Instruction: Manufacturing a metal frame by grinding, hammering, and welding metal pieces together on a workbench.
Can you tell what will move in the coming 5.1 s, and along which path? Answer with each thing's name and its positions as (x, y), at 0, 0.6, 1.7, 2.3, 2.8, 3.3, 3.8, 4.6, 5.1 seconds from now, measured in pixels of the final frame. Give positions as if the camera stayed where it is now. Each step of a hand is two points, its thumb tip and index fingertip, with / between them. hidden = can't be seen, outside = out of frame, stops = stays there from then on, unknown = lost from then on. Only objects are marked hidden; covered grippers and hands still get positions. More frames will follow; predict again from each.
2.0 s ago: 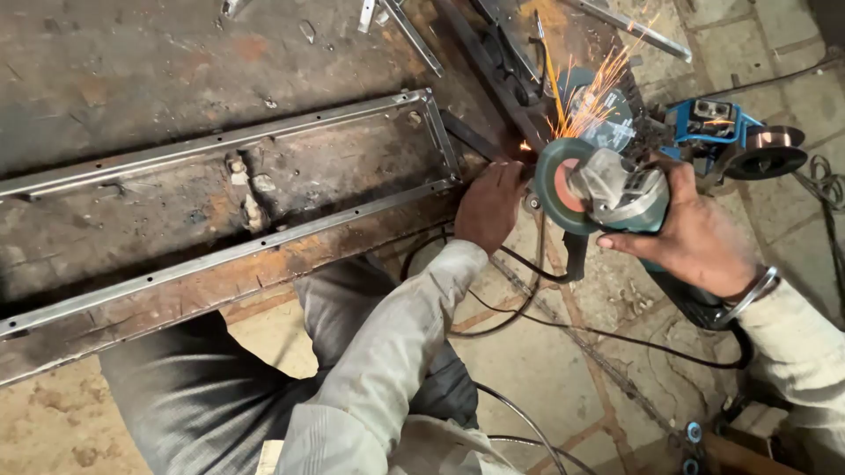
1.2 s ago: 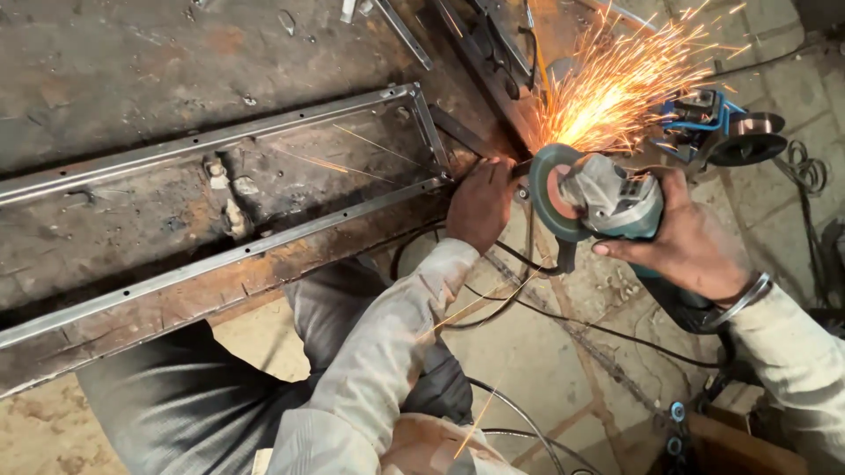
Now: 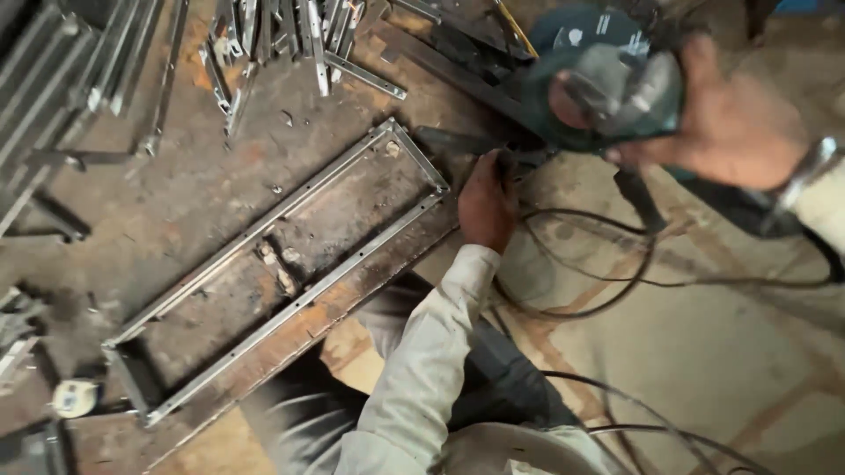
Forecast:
angle grinder: (634, 99) (572, 104) (558, 113) (544, 119) (550, 119) (555, 119) (561, 124) (658, 150) (638, 173)
short metal crosspiece with holes: (507, 161) hidden hidden hidden (483, 170) hidden hidden (485, 135) (479, 150)
left hand: (510, 166)/(501, 151) (507, 171)/(497, 166) (492, 180)/(482, 172) (493, 184)/(482, 178) (496, 183)/(484, 184) (491, 186)/(484, 183) (500, 185)/(492, 172) (479, 161)/(462, 139) (471, 167)/(466, 162)
right hand: (621, 161)/(688, 57) (561, 169)/(597, 56) (547, 168)/(576, 60) (537, 173)/(557, 61) unknown

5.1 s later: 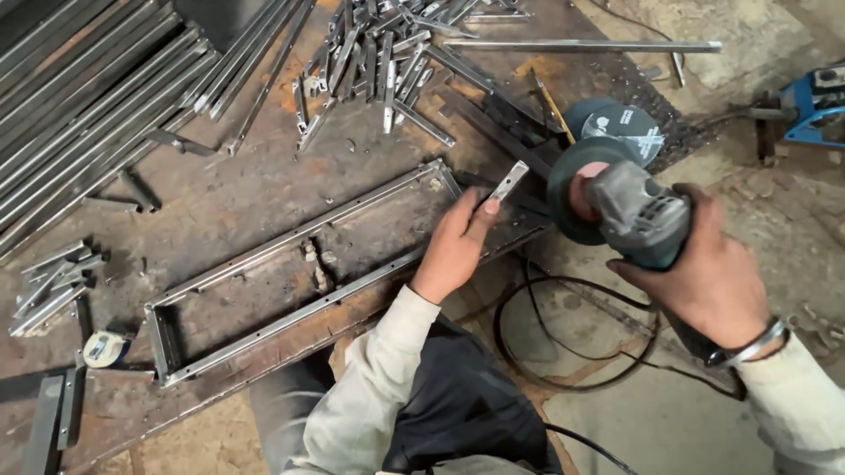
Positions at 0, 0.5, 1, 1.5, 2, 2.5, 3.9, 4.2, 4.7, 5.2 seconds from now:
angle grinder: (650, 227) (638, 225) (625, 220) (622, 226) (728, 187) (654, 64) hidden hidden hidden hidden
short metal crosspiece with holes: (503, 189) (499, 197) (485, 206) (498, 217) (362, 190) (181, 288) (337, 291) (338, 289) (365, 236) (362, 231)
left hand: (493, 202)/(491, 199) (482, 200)/(490, 205) (472, 202)/(488, 204) (489, 205)/(501, 223) (357, 207)/(378, 223) (163, 304)/(208, 304) (323, 292)/(327, 274) (326, 296)/(329, 277) (351, 312)/(345, 300) (350, 325)/(352, 319)
right hand: (614, 267)/(688, 184) (609, 268)/(676, 182) (600, 267)/(663, 182) (601, 270)/(661, 182) (695, 186)/(760, 148) (632, 97)/(686, 23) (350, 289)/(348, 285) (350, 290)/(349, 288) (365, 242)/(369, 235) (362, 228)/(365, 225)

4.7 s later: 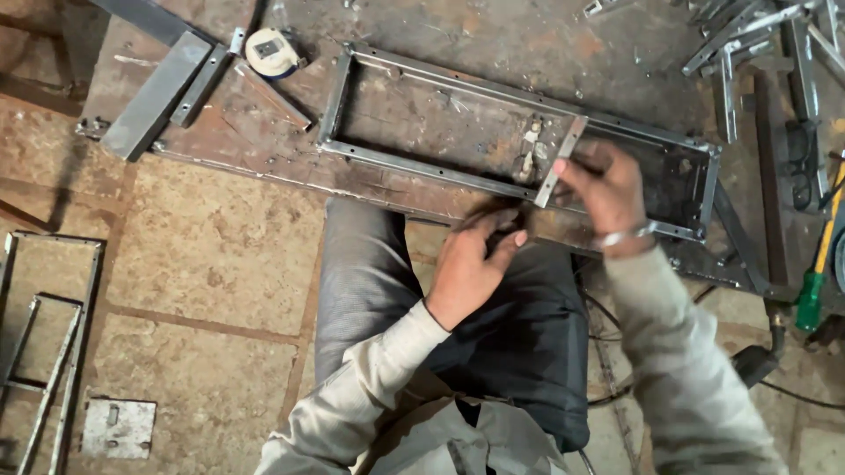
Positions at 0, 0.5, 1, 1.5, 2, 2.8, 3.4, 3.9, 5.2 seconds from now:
short metal crosspiece with holes: (560, 161) (546, 145) (549, 145) (548, 151) (533, 161) (544, 151) (546, 143) (541, 137) (527, 143)
metal-handled hammer: (771, 182) (771, 182) (771, 182) (771, 182) (771, 182) (768, 182) (603, 259) (589, 247) (586, 255)
left hand: (520, 236)/(514, 213) (503, 244)/(492, 231) (503, 242)/(496, 230) (529, 199)/(522, 173) (524, 204)/(510, 192) (551, 172)/(506, 167) (555, 169)/(513, 168) (549, 164)/(511, 165) (541, 130)/(499, 123)
right hand: (558, 168)/(560, 161) (553, 145)/(552, 142) (555, 140)/(555, 136) (531, 155)/(548, 171) (519, 161)/(545, 167) (749, 230)/(767, 247) (586, 300)/(571, 301) (569, 298)/(561, 304) (579, 325)/(579, 323)

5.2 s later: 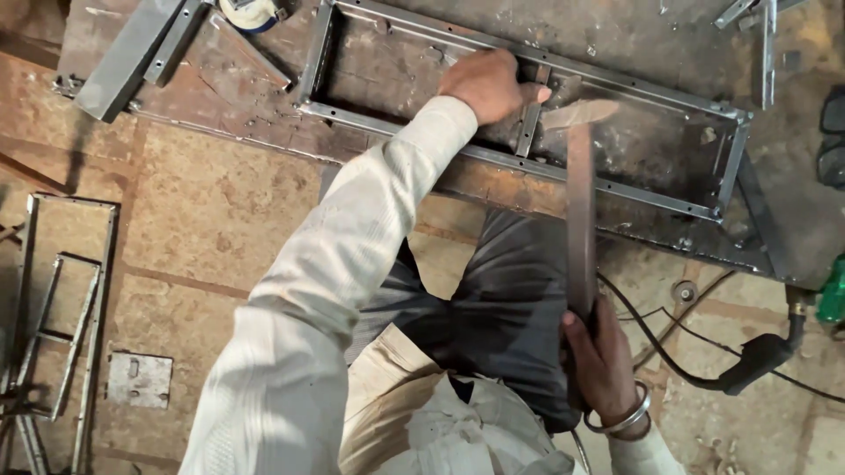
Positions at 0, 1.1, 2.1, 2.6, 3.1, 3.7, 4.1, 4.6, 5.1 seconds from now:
metal-handled hammer: (581, 240) (578, 197) (603, 218) (583, 234) (577, 233) (569, 228) (630, 222) (601, 237) (587, 237)
left hand: (547, 98)/(503, 89) (535, 136)/(491, 114) (540, 173)/(520, 127) (541, 135)/(506, 140) (540, 135)/(505, 139) (530, 145)/(506, 135) (530, 146)/(504, 139) (532, 135)/(514, 117) (536, 123)/(500, 130)
right hand: (570, 312)/(572, 309) (584, 270)/(609, 255) (593, 281)/(589, 281) (569, 284)/(558, 285) (568, 282)/(555, 286) (572, 281)/(562, 286) (603, 286)/(589, 285) (567, 293)/(556, 294) (544, 285)/(535, 286)

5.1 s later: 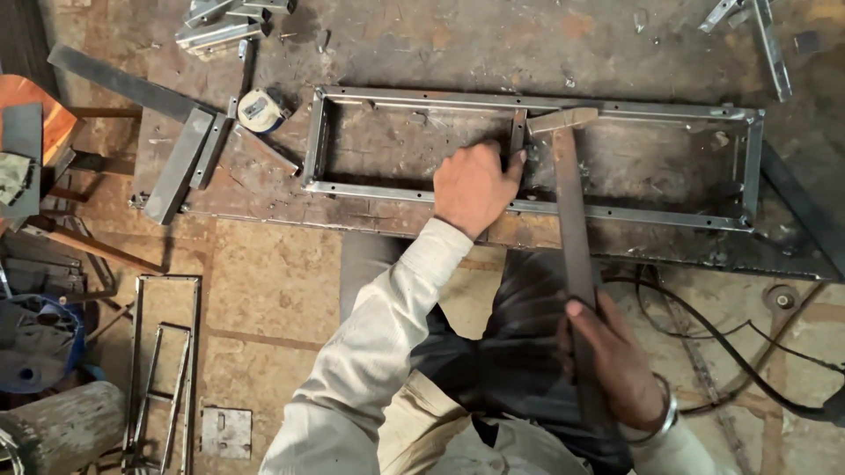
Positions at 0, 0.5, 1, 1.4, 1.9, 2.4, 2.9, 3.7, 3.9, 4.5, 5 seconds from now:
short metal crosspiece with holes: (518, 144) (511, 136) (506, 134) (505, 135) (514, 129) (520, 114) (516, 117) (514, 139) (515, 136) (514, 136) (517, 126)
metal-handled hammer: (577, 257) (579, 251) (577, 237) (579, 239) (592, 227) (596, 219) (583, 224) (629, 252) (621, 250) (595, 258) (636, 249)
left hand: (523, 155)/(494, 169) (515, 149)/(489, 165) (512, 151)/(490, 163) (510, 148)/(487, 158) (518, 139)/(491, 143) (530, 123)/(503, 136) (524, 126)/(506, 146) (523, 127)/(495, 145) (524, 128)/(496, 146) (523, 126)/(496, 144) (549, 138)/(507, 81)
right hand: (574, 307)/(568, 309) (576, 303)/(571, 311) (574, 295)/(571, 301) (580, 287)/(576, 290) (590, 275)/(587, 278) (589, 277)/(588, 283) (584, 278)/(586, 280) (630, 311)/(623, 308) (621, 320)/(622, 320) (601, 335)/(622, 322) (625, 321)/(638, 322)

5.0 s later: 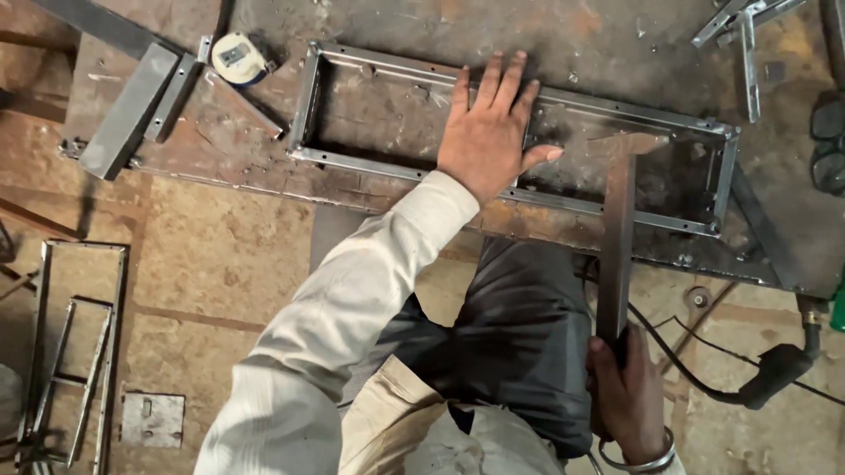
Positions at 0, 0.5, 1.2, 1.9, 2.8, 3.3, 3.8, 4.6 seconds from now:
short metal crosspiece with holes: (527, 135) (527, 135) (527, 135) (527, 135) (527, 135) (525, 136) (523, 136) (524, 151)
metal-handled hammer: (614, 270) (604, 274) (601, 269) (599, 273) (572, 267) (565, 265) (561, 271) (663, 274)
left hand: (559, 151)/(526, 84) (561, 125)/(531, 49) (525, 167)/(500, 99) (528, 240)/(515, 175) (519, 129)/(514, 78) unknown
right hand: (596, 337)/(604, 340) (586, 338)/(594, 342) (585, 340)/(595, 334) (585, 347)/(592, 338) (567, 347)/(582, 329) (563, 342)/(587, 318) (560, 344)/(584, 315) (633, 343)/(636, 342)

